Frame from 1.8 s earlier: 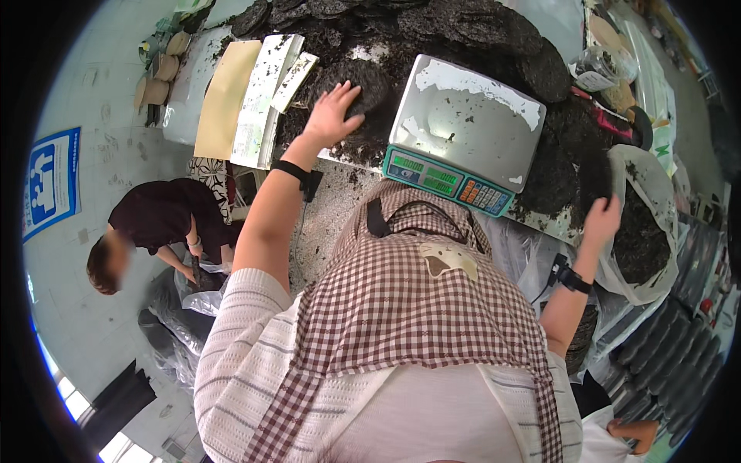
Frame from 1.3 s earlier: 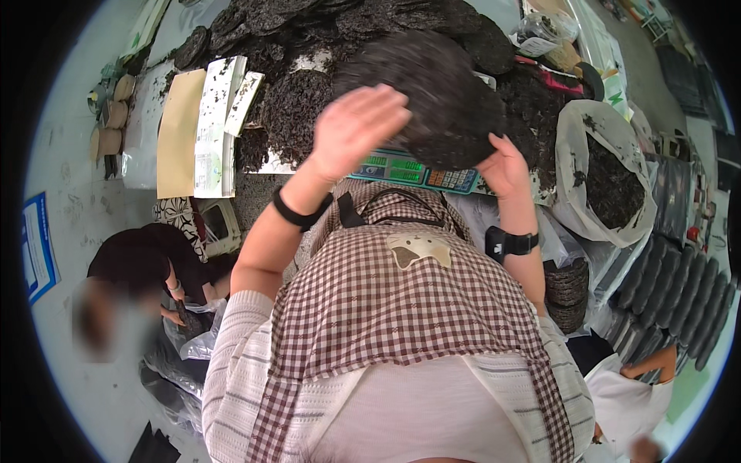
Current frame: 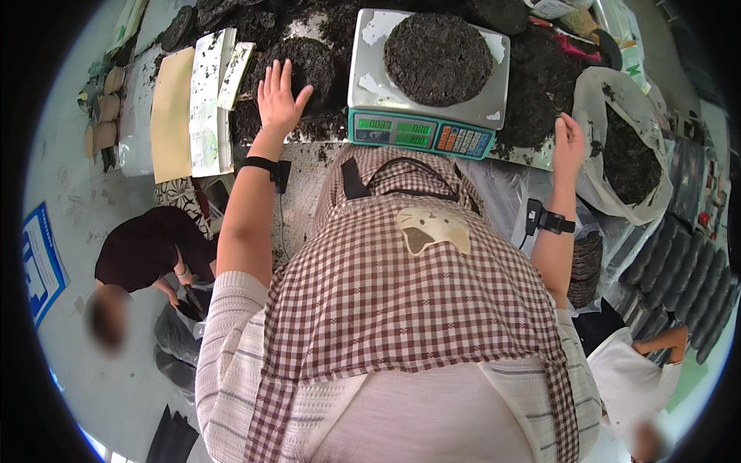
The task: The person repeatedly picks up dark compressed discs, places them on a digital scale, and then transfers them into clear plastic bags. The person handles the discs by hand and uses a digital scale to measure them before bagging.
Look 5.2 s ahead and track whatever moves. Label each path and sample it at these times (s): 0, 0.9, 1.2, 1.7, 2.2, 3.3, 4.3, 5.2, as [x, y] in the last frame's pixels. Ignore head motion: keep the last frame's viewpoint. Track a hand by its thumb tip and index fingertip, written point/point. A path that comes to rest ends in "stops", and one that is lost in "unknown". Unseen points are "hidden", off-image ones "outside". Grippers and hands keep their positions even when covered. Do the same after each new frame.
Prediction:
dark compressed disc: hidden hidden hidden hidden [544, 98] [544, 98] [569, 103] [466, 66]
dark compressed disc: [300, 72] [300, 72] [300, 72] [300, 72] [300, 72] [300, 72] [300, 72] [373, 60]
left hand: [308, 85]/[284, 60] [456, 61]/[451, 24] [451, 60]/[457, 35] [391, 24]/outside [343, 56]/[326, 51] [302, 111]/[267, 71] [306, 109]/[284, 76] [340, 55]/[342, 47]
right hand: [559, 120]/[562, 114] [467, 41]/[483, 36] [470, 35]/[475, 43] [545, 64]/[545, 75] [519, 93]/[519, 91] [502, 127]/[531, 112] [579, 122]/[585, 117] [501, 82]/[490, 61]

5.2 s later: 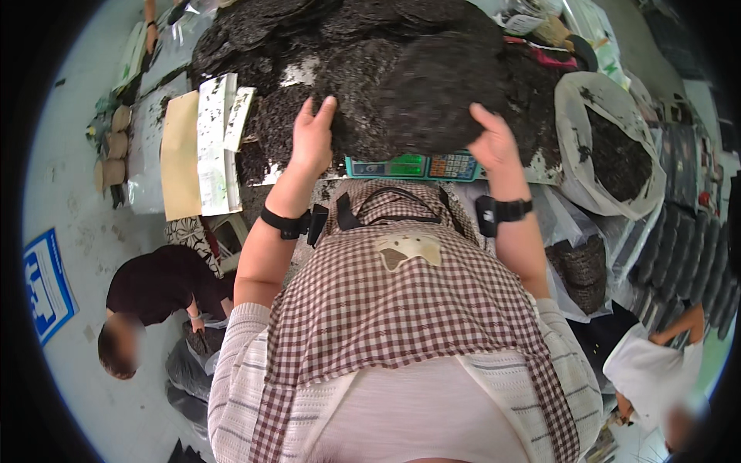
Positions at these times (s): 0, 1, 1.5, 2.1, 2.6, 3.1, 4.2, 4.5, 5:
dark compressed disc: [445, 95] [431, 101] [431, 101] [421, 105] [422, 101] [416, 100] hidden hidden hidden
dark compressed disc: hidden hidden hidden hidden [516, 108] [516, 108] [516, 108] [521, 90] [527, 104]
left hand: [331, 97]/[333, 89] [280, 125]/[263, 111] [392, 93]/[375, 75] [455, 105]/[450, 71] [312, 82]/[294, 77] [392, 106]/[363, 98] [309, 158]/[282, 118] [310, 157]/[281, 118] [311, 146]/[282, 119]
right hand: [476, 104]/[465, 87] [570, 138]/[566, 141] [475, 78]/[487, 82] [474, 72]/[478, 79] [553, 97]/[557, 99] [439, 116]/[461, 105] [487, 162]/[509, 131] [526, 142]/[528, 127] [540, 130]/[538, 118]

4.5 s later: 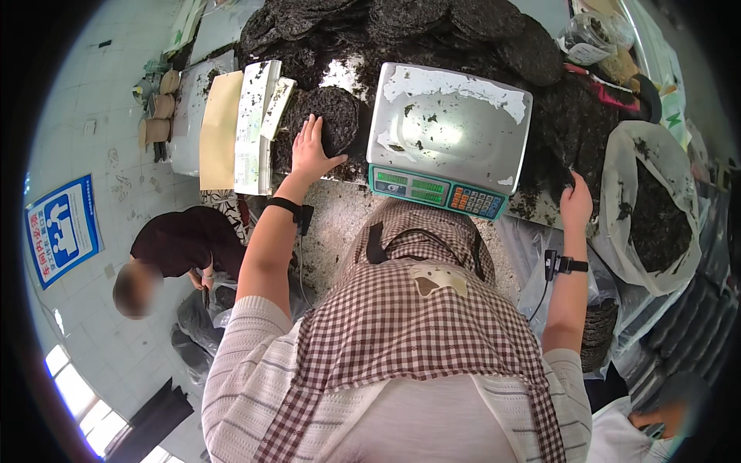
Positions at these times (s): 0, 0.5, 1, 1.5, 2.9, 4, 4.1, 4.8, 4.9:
dark compressed disc: [570, 133] [566, 160] [514, 154] [517, 149] [444, 127] [462, 120] [462, 120] [451, 116] [449, 119]
left hand: [342, 159]/[317, 117] [344, 148]/[318, 116] [352, 143]/[327, 110] [316, 130]/[312, 109] [336, 134]/[318, 111] [447, 109]/[437, 74] [457, 110]/[451, 75] [475, 111]/[473, 76] [461, 103]/[454, 66]
right hand: [566, 185]/[572, 169] [579, 184]/[581, 168] [552, 166]/[551, 154] [559, 163]/[558, 149] [505, 191]/[523, 163] [486, 94]/[502, 94] [484, 94]/[500, 96] [543, 89]/[542, 99] [569, 104]/[567, 113]

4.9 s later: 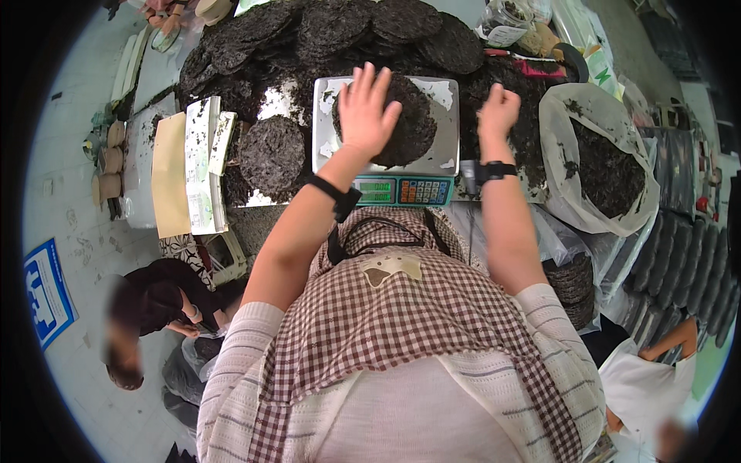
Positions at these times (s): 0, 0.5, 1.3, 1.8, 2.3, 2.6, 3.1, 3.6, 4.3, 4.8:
dark compressed disc: [386, 120] [390, 117] [394, 120] [189, 66] hidden hidden hidden hidden hidden hidden
dark compressed disc: [272, 154] [272, 154] [272, 154] [272, 154] [272, 154] [272, 154] [272, 154] [266, 156] [263, 120] [402, 128]
left hand: [394, 104]/[383, 70] [277, 115]/[265, 103] [372, 113]/[346, 96] [182, 77]/[175, 89] [278, 137]/[257, 110] [297, 185]/[272, 140] [281, 188]/[264, 143] [288, 185]/[271, 144] [239, 149]/[244, 135] [349, 159]/[337, 129]
right hand: [497, 85]/[497, 95] [540, 116]/[543, 119] [421, 125]/[444, 111] [484, 170]/[491, 158] [518, 239]/[526, 237] [481, 202]/[498, 194] [479, 116]/[503, 96] [488, 127]/[500, 100] [492, 129]/[495, 107] [490, 134]/[488, 112]

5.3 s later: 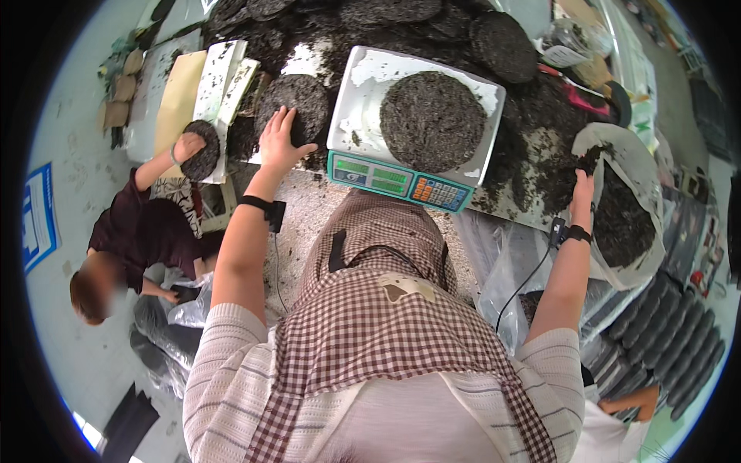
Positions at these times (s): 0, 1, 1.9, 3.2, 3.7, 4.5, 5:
dark compressed disc: [432, 120] [432, 120] [430, 119] [383, 15] hidden hidden hidden
small dark ragged scrap: [588, 161] [467, 115] hidden hidden hidden hidden hidden
left hand: [313, 145]/[293, 107] [314, 124]/[300, 96] [393, 107]/[388, 106] [369, 4]/[359, 17] [303, 147]/[285, 105] [288, 136]/[281, 99] [291, 135]/[281, 100]
right hand: [579, 166]/[590, 163] [555, 161]/[565, 151] [402, 161]/[419, 108] [385, 22]/outside [516, 183]/[542, 171] [507, 156]/[529, 141] [528, 115]/[542, 102]

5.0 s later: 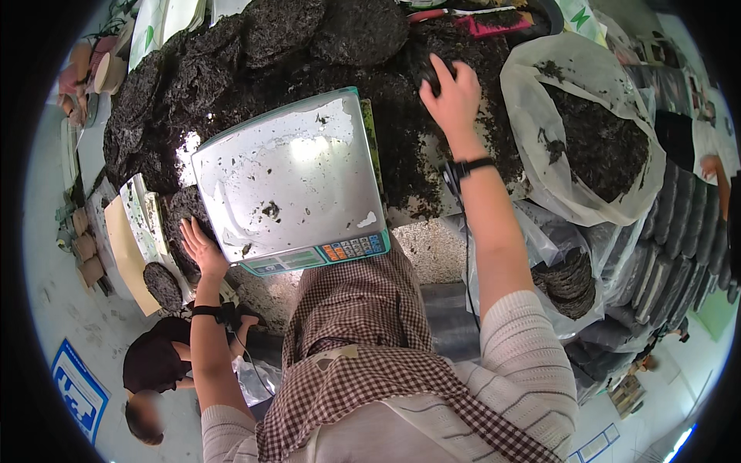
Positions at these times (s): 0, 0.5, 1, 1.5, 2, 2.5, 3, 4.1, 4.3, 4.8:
dark compressed disc: [191, 223] [191, 223] [191, 223] [149, 256] [279, 200] [284, 189] [289, 183] [283, 186] [288, 187] [280, 198]
dark ragged clump: [432, 72] [412, 85] [424, 94] [499, 114] [494, 144] [283, 168] [289, 169] [268, 174] [266, 179] [278, 197]
left hand: [219, 238]/[189, 217] [232, 244]/[192, 215] [236, 241]/[195, 213] [147, 275]/[147, 259] [302, 256]/[294, 225] [217, 209]/[198, 200] [177, 214]/[170, 193] [307, 199]/[237, 163] [303, 196]/[240, 162] [301, 226]/[228, 176]
right hand: [425, 85]/[434, 60] [398, 107]/[402, 67] [417, 102]/[411, 72] [513, 104]/[487, 91] [502, 159]/[484, 102] [276, 228]/[239, 196] [388, 165]/[403, 124] [299, 170]/[272, 152] [296, 172]/[270, 157] [422, 119]/[438, 84]

